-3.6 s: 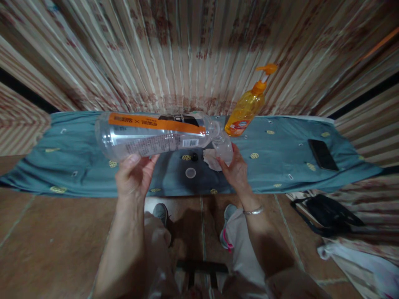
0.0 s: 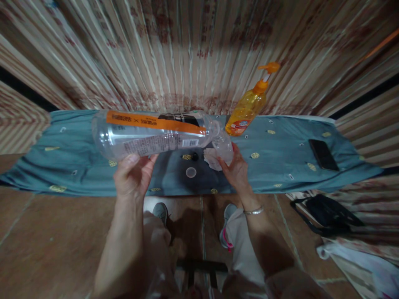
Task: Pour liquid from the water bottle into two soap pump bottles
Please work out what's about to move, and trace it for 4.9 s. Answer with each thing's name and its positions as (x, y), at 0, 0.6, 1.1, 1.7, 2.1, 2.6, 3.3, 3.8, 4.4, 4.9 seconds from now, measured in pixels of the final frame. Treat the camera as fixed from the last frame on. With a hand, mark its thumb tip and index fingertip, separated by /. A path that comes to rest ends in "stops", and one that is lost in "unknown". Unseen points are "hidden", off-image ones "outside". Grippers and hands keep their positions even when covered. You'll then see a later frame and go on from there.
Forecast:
large clear water bottle with orange stripe label: (155, 134) (155, 134) (155, 134) (155, 134) (155, 134) (157, 128) (158, 120) stops
left hand: (144, 152)/(133, 143) (144, 152)/(134, 143) (144, 153)/(131, 144) (143, 151)/(135, 142) (142, 152)/(132, 148) (143, 147)/(131, 136) (139, 135)/(131, 134) (140, 138)/(131, 136) (142, 141)/(130, 139) (140, 141)/(132, 131)

